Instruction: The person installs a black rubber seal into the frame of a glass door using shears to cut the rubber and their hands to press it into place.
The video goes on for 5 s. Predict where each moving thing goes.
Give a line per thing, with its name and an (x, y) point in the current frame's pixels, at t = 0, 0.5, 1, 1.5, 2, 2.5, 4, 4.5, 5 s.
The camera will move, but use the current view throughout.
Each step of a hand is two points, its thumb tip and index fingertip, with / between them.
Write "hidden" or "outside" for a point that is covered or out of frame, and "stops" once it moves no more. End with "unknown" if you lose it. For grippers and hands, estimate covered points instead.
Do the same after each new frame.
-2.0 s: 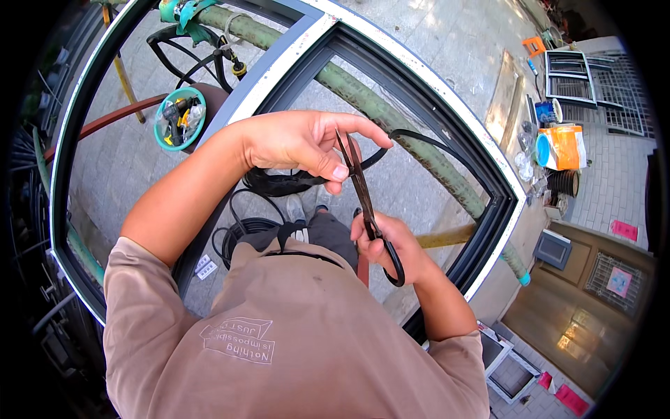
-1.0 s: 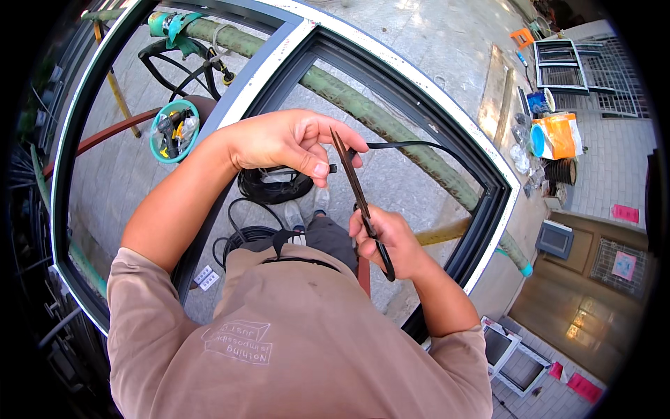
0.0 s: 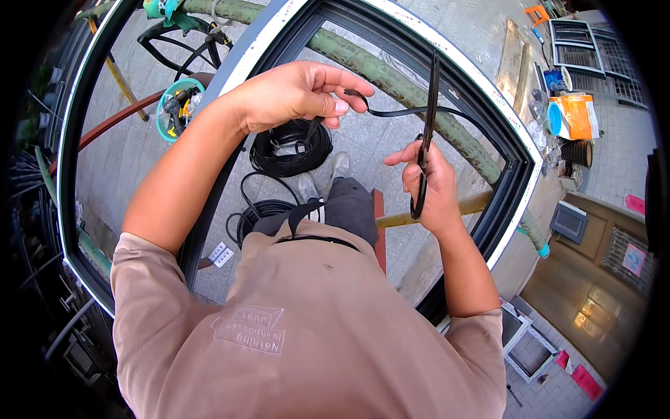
black-handled metal shears: (427, 136) (431, 136) (417, 128) (417, 124) (494, 137) (532, 161) (537, 152) stops
black rubber seal strip: (417, 110) (428, 112) (436, 112) (436, 111) (426, 113) (431, 106) (429, 87) (414, 80) (405, 65)
left hand: (350, 113)/(368, 94) (338, 168)/(372, 150) (325, 131)/(344, 120) (323, 103)/(330, 105) (316, 91)/(321, 86) (315, 50)/(318, 44) (338, 32)/(339, 25) (335, 32)/(336, 25) (330, 24)/(332, 16)
right hand: (396, 164)/(407, 161) (397, 165)/(408, 143) (393, 161)/(402, 132) (392, 154)/(408, 146) (472, 160)/(494, 154) (524, 179)/(537, 175) (480, 165)/(491, 145) (463, 154)/(480, 132) (424, 94)/(426, 90)

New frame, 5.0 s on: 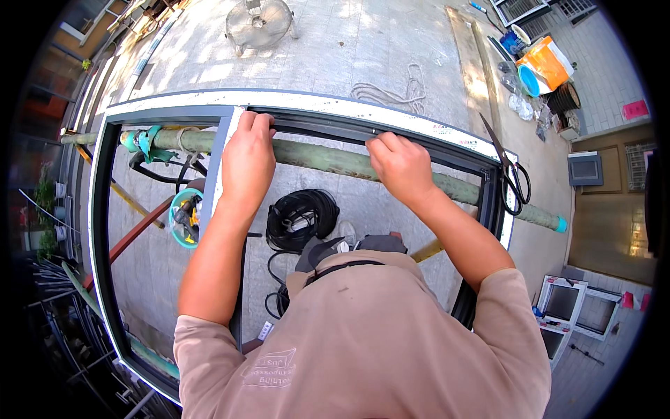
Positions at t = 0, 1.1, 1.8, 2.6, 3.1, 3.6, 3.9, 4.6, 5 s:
black-handled metal shears: (505, 160) (505, 160) (505, 160) (505, 160) (505, 160) (508, 159) (511, 160) (353, 206) (297, 227)
black rubber seal strip: (345, 140) (351, 138) (351, 138) (356, 139) (373, 145) stops
left hand: (270, 132)/(269, 124) (310, 172)/(287, 141) (307, 176)/(289, 131) (308, 178)/(297, 131) (301, 178)/(294, 130) (326, 184)/(327, 141) (334, 183)/(333, 158) (354, 229)/(358, 231) (283, 255)/(278, 254)
right hand: (376, 154)/(375, 150) (375, 151)/(377, 152) (374, 150)/(377, 150) (375, 151)/(376, 151) (470, 137)/(478, 123) (513, 182)/(520, 170) (513, 179)/(527, 179) (349, 252)/(344, 228) (351, 215)/(321, 227)

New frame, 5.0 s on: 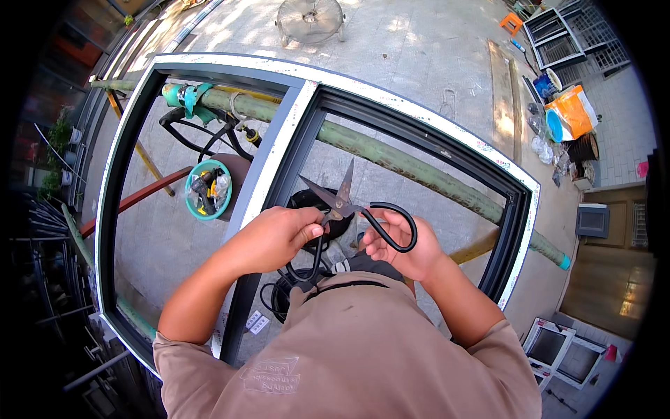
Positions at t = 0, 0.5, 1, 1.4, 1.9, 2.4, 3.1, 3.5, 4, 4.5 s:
black-handled metal shears: (342, 207) (341, 180) (327, 159) (312, 141) (295, 129) (292, 124) (302, 138) (302, 138) (291, 129) (298, 138)
left hand: (325, 231)/(317, 231) (328, 197)/(328, 184) (326, 183)/(328, 158) (319, 174)/(321, 145) (309, 150)/(322, 143) (312, 145)/(320, 143) (330, 171)/(324, 145) (338, 173)/(321, 148) (331, 158)/(324, 144) (337, 168)/(323, 149)
right hand: (394, 207)/(362, 214) (367, 224)/(351, 233) (338, 186)/(329, 209) (336, 159)/(323, 190) (326, 134)/(306, 177) (330, 145)/(302, 192) (319, 190)/(313, 201) (360, 164)/(326, 205) (358, 147)/(314, 192) (329, 179)/(312, 204)

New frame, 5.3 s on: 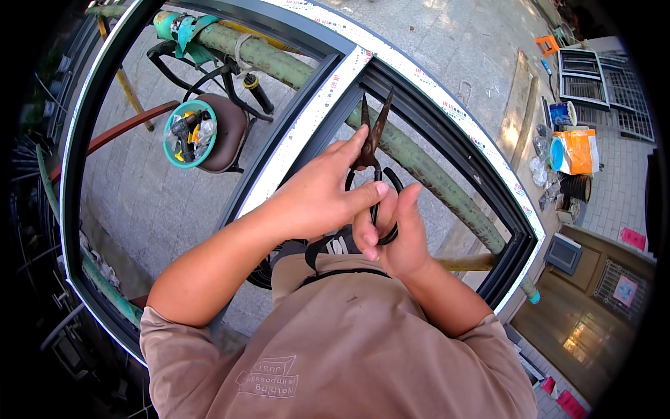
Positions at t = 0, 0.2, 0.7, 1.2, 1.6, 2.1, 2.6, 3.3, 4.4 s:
black-handled metal shears: (367, 157) (369, 153) (366, 152) (378, 160) (376, 186) (384, 212) (380, 210) (382, 214) (383, 222)
black rubber seal strip: (443, 152) (443, 152) (443, 152) (443, 152) (443, 152) (447, 160) (465, 178) (450, 156) (466, 174)
left hand: (378, 189)/(359, 131) (379, 184)/(363, 130) (379, 178)/(361, 131) (384, 184)/(362, 123) (381, 177)/(384, 169) (393, 229)/(393, 222) (388, 228)/(384, 218) (393, 234)/(393, 222) (393, 242)/(389, 232)
right hand: (421, 180)/(366, 215) (433, 175)/(365, 206) (428, 177)/(352, 198) (435, 194)/(375, 209) (448, 220)/(376, 228) (380, 104)/(384, 101) (405, 120)/(413, 127) (368, 89)/(377, 86) (402, 129)/(406, 114)

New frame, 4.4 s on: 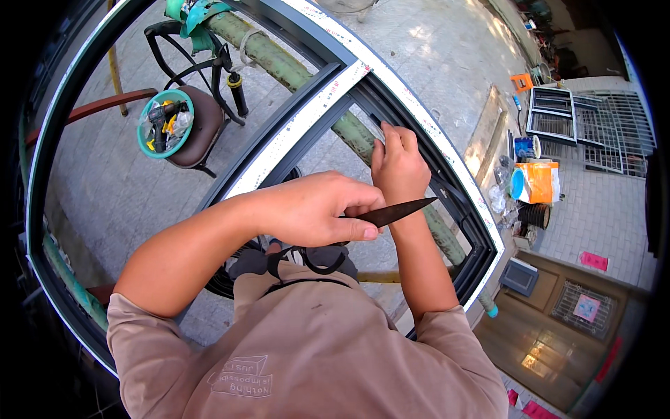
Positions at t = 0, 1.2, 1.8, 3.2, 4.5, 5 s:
black-handled metal shears: (361, 220) (361, 224) (354, 223) (344, 216) stops
black rubber seal strip: (433, 189) (415, 168) (422, 180) (420, 172) (412, 164) (412, 165)
left hand: (371, 238)/(366, 230) (370, 242)/(367, 232) (361, 242)/(357, 231) (350, 232)/(347, 221) (345, 230)/(343, 219) (341, 230)/(339, 220)
right hand: (380, 141)/(386, 128) (361, 116)/(354, 99) (368, 128)/(364, 112) (416, 187)/(425, 174) (408, 187)/(418, 169) (409, 183)/(415, 170)

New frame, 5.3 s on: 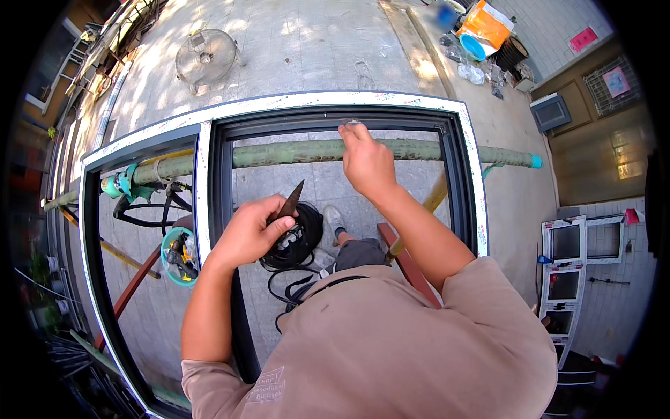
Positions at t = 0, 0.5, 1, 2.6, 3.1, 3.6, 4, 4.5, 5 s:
black-handled metal shears: (285, 212) (283, 211) (283, 209) (280, 211) (282, 215) (283, 209) (286, 212) (263, 209) (272, 206)
black rubber seal strip: (330, 131) (336, 129) (338, 129) (343, 130) (324, 132) (313, 132) (301, 138) (301, 138) hidden
left hand: (291, 224)/(288, 219) (290, 223)/(286, 217) (288, 221)/(284, 214) (287, 221)/(282, 215) (291, 223)/(286, 217) (292, 218)/(285, 213) (291, 216)/(284, 208) (223, 224)/(208, 216) (205, 270)/(214, 278)
right hand: (348, 149)/(344, 132) (366, 145)/(362, 127) (394, 145)/(391, 128) (402, 143)/(420, 128) (381, 145)/(395, 126) (329, 149)/(329, 135) (300, 222)/(291, 223) (292, 239)/(277, 236) (298, 218)/(282, 217)

